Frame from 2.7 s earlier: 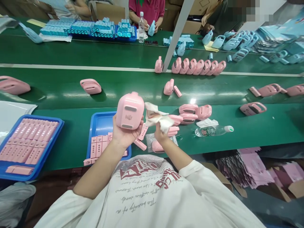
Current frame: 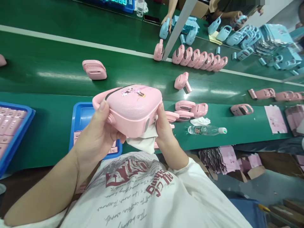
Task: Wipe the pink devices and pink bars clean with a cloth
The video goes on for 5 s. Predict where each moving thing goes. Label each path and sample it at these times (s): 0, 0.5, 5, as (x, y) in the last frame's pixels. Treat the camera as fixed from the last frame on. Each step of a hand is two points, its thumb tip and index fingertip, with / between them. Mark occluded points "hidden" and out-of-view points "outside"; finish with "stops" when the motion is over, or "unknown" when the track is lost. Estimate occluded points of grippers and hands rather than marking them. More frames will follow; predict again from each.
pink device with handle: (133, 110) (138, 120) (234, 141)
pink device with handle: (95, 70) (95, 70) (115, 162)
white cloth: (145, 141) (149, 149) (143, 129)
left hand: (108, 98)/(123, 93) (100, 101)/(125, 95) unknown
right hand: (159, 101)/(139, 96) (166, 108)/(143, 100) (114, 194)/(122, 132)

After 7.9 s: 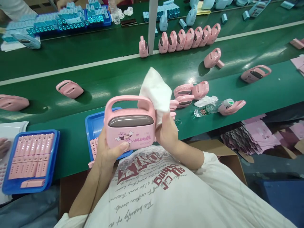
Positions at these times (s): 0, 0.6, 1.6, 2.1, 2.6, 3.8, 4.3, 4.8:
pink device with handle: (130, 127) (120, 130) (112, 109) (100, 78) (112, 79) stops
pink device with handle: (70, 89) (70, 89) (70, 89) (70, 89) (77, 78) hidden hidden hidden
white cloth: (156, 92) (118, 111) (146, 115) (149, 113) (131, 100) (112, 123) (130, 150) (135, 143)
small pink bar: hidden hidden (142, 106) (143, 107) (125, 78) stops
left hand: (128, 141)/(122, 118) (130, 128)/(121, 115) (117, 115)/(114, 112) (110, 88)/(98, 83) (93, 92)/(82, 87) (104, 103)/(100, 98) unknown
right hand: (163, 107)/(142, 103) (129, 127)/(119, 118) (141, 113)/(144, 114) (142, 111)/(145, 109) (125, 90)/(125, 91) (121, 130)/(117, 130) (132, 113)/(120, 114) (133, 119)/(125, 115)

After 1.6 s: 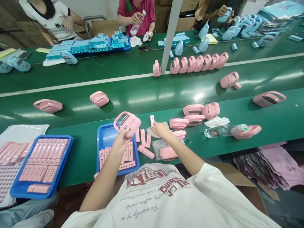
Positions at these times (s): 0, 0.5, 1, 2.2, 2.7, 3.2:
pink device with handle: (128, 124) (118, 93) (129, 94) stops
pink device with handle: (99, 99) (99, 99) (101, 93) (115, 154) (140, 190) (161, 186)
white cloth: (156, 130) (158, 128) (142, 113) (131, 141) (145, 170) (151, 164)
small pink bar: (152, 120) (153, 121) (139, 94) stops
left hand: (131, 128)/(128, 125) (124, 101)/(115, 96) (110, 103)/(101, 99) (126, 121)/(123, 116) unknown
right hand: (151, 128)/(154, 129) (152, 125)/(154, 123) (138, 104)/(138, 104) (141, 149)/(134, 147) (151, 134)/(138, 131) (153, 140)/(143, 133)

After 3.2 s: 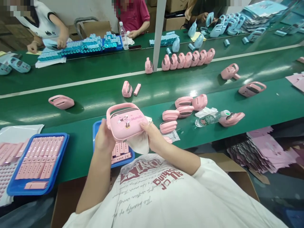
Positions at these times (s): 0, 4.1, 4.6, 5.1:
pink device with handle: (127, 123) (127, 122) (110, 104) (113, 92)
pink device with handle: (62, 102) (62, 102) (62, 102) (86, 94)
white cloth: (140, 143) (130, 136) (152, 133) (145, 116)
small pink bar: hidden hidden (142, 132) (141, 113)
left hand: (105, 118)/(122, 117) (124, 122)/(126, 120) (110, 102)/(110, 103) (102, 97)/(100, 95)
right hand: (140, 121)/(132, 119) (128, 145)/(131, 144) (144, 131)/(142, 123) (140, 113)/(144, 105)

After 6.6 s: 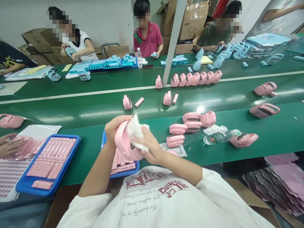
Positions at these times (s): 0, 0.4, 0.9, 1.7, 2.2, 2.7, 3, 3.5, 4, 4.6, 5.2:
pink device with handle: (128, 141) (133, 138) (140, 132) (145, 135) (139, 127) (137, 126) (136, 126) (131, 126) (122, 124) (122, 121) (130, 127)
white cloth: (136, 132) (152, 153) (151, 140) (150, 117) (149, 113) (138, 135) (145, 114) (147, 131) hidden hidden (241, 122)
left hand: (130, 123)/(132, 119) (133, 121)/(133, 118) (135, 142)/(131, 127) (147, 149)/(137, 127) (131, 121)/(137, 120) unknown
right hand: (140, 152)/(128, 142) (146, 134)/(139, 125) (150, 138)/(150, 124) (152, 134)/(150, 121) (151, 127)/(144, 115) (139, 146)/(133, 144) (148, 121)/(139, 117) (144, 132)/(145, 135) (144, 144)/(147, 144) (143, 145)/(148, 145) (242, 118)/(242, 119)

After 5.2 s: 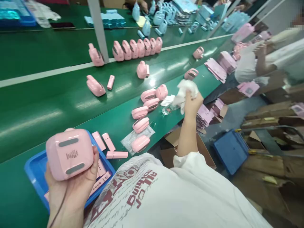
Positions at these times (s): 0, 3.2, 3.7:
pink device with handle: (70, 154) (82, 159) (94, 152)
white cloth: (185, 93) (188, 101) (176, 101)
left hand: (56, 155)/(64, 141) (65, 164)/(81, 149) (72, 159)/(89, 144)
right hand: (186, 90)/(185, 89) (186, 103)/(185, 102) (183, 105)/(180, 103)

